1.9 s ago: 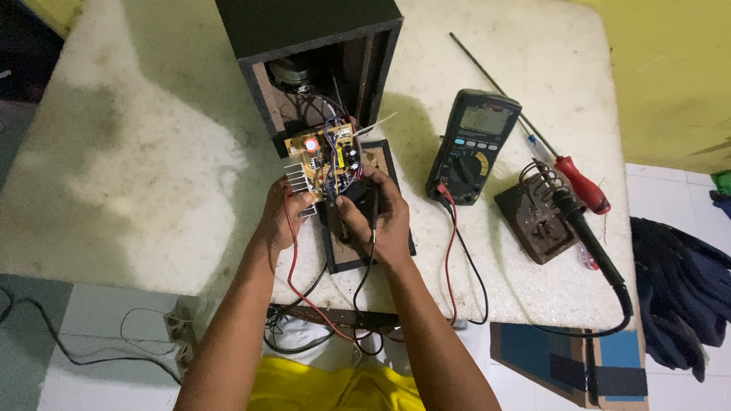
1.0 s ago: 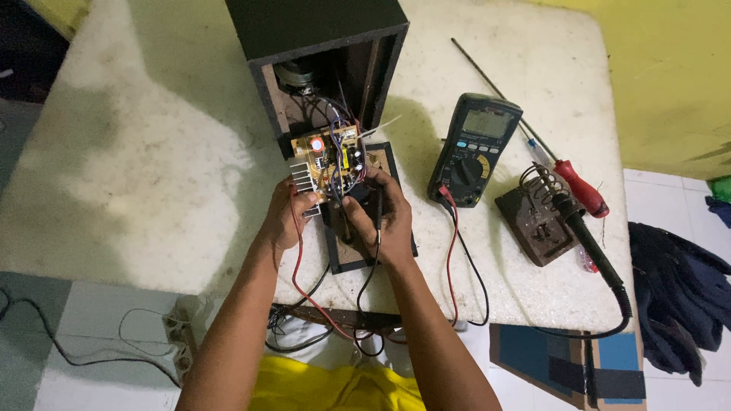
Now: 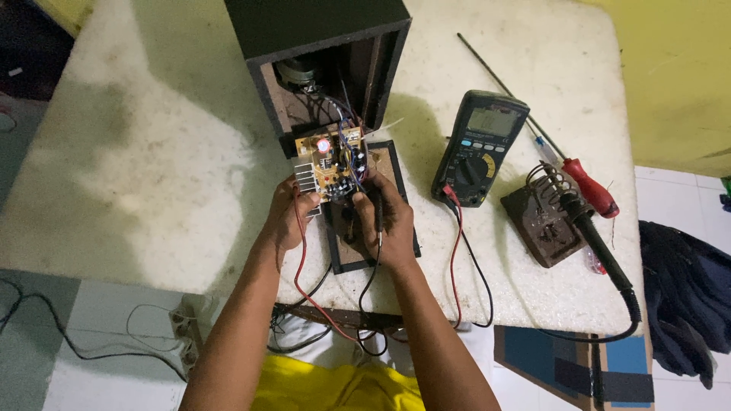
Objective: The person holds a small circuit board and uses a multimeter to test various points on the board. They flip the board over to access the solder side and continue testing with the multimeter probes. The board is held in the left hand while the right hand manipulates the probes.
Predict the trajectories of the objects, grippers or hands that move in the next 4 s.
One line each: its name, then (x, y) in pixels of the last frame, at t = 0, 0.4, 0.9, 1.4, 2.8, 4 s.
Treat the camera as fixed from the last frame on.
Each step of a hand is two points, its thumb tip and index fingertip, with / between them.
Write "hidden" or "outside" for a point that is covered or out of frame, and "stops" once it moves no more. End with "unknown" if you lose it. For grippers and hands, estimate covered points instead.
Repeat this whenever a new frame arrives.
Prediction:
black multimeter probe: (379, 211) (377, 212) (379, 211) (378, 211) (359, 206) (378, 227)
right hand: (357, 193)/(361, 174) (357, 194)/(361, 172) (356, 195)/(362, 174) (355, 195)/(359, 173) (338, 206)/(336, 189) (354, 200)/(368, 201)

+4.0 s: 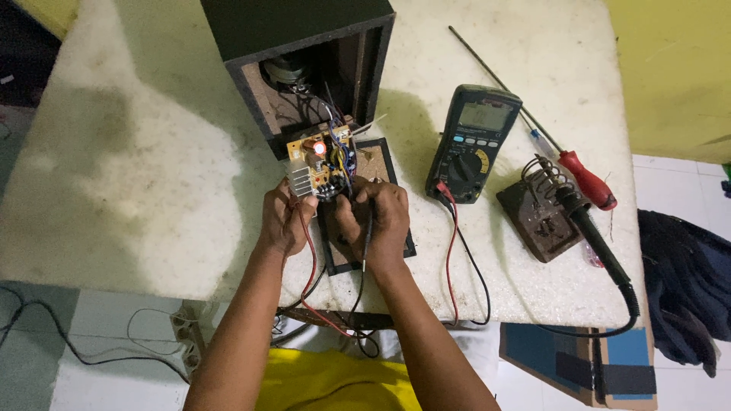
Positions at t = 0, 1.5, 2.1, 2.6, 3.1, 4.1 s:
red multimeter probe: (295, 202) (292, 202) (293, 201) (296, 204) (291, 204) (311, 212)
black multimeter probe: (369, 226) (360, 229) (345, 234) (351, 235) (364, 224) (383, 168)
left hand: (313, 198)/(314, 186) (305, 190)/(314, 172) (309, 194)/(312, 180) (312, 193)/(315, 176) (308, 189)/(310, 171) (323, 200)/(315, 180)
right hand: (345, 199)/(358, 200) (336, 194)/(347, 197) (329, 201)/(321, 193) (342, 203)/(338, 193) (348, 198)/(335, 187) (344, 175)/(348, 180)

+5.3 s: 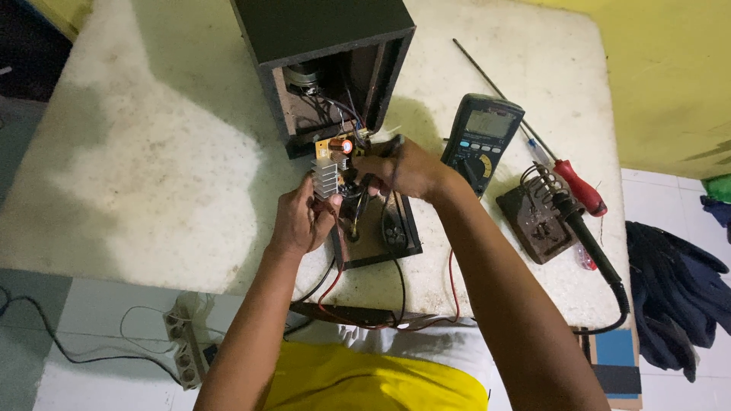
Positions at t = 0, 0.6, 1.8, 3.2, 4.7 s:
small circuit board with heatsink: (340, 164) (343, 161) (343, 158) (342, 161) (311, 169)
red multimeter probe: (323, 203) (321, 203) (314, 203) (313, 198) (275, 208)
black multimeter probe: (383, 148) (396, 187) (372, 202) (396, 200) (412, 189)
left hand: (340, 195)/(327, 182) (332, 193)/(327, 179) (327, 191)/(326, 174) (332, 184)/(334, 173) (297, 194)/(294, 194)
right hand: (356, 164)/(357, 180) (399, 179)/(376, 173) (354, 193)/(352, 190) (381, 187)/(382, 188) (405, 170)/(404, 174)

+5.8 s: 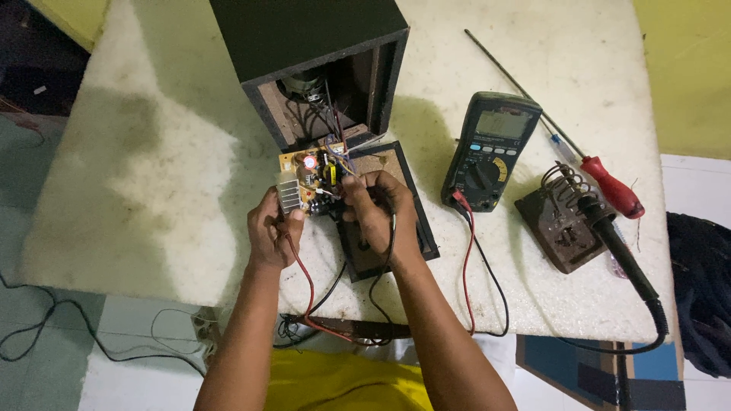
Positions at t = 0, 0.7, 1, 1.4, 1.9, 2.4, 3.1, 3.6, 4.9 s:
red multimeter probe: (283, 226) (283, 228) (285, 224) (274, 224) (274, 221) (274, 220) (275, 219) (277, 218) (269, 217)
black multimeter probe: (378, 194) (369, 174) (381, 169) (417, 191) (398, 186) (391, 200) (391, 198) (393, 202) (398, 204)
right hand: (348, 181)/(348, 190) (376, 170)/(358, 162) (365, 186)/(372, 158) (380, 212)/(386, 179) (353, 178)/(371, 171) (357, 185)/(371, 183) (356, 187)/(369, 184) (355, 187)/(369, 183) (362, 185)/(383, 178)

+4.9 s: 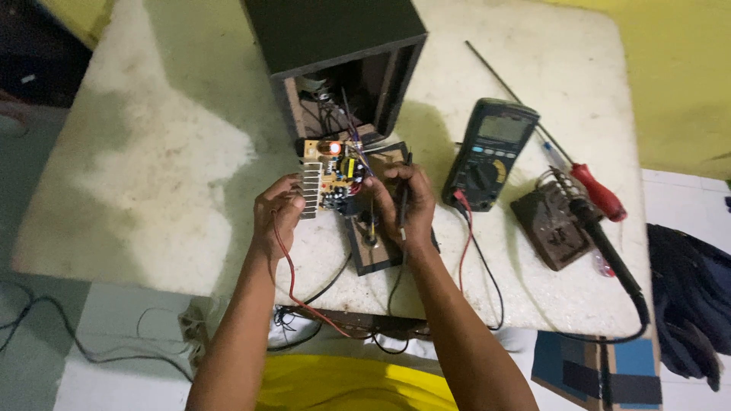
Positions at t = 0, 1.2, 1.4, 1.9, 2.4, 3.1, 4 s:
small circuit board with heatsink: (333, 176) (383, 178) stops
red multimeter probe: (280, 208) (338, 214) (310, 188) (332, 186) (342, 189) (345, 191) (345, 183)
black multimeter probe: (404, 200) (437, 205) (431, 203) (433, 202) (431, 206) (422, 220) (422, 213)
left hand: (304, 201)/(308, 198) (337, 183)/(352, 172) (296, 174)/(328, 153) (354, 188)/(354, 173) (361, 194)/(364, 185) (364, 192)/(365, 185) (371, 184)/(363, 183)
right hand: (370, 180)/(390, 174) (412, 192)/(419, 187) (394, 193)/(416, 185) (397, 198)/(416, 185) (397, 195)/(418, 183) (404, 213)/(416, 209) (406, 204)/(411, 201)

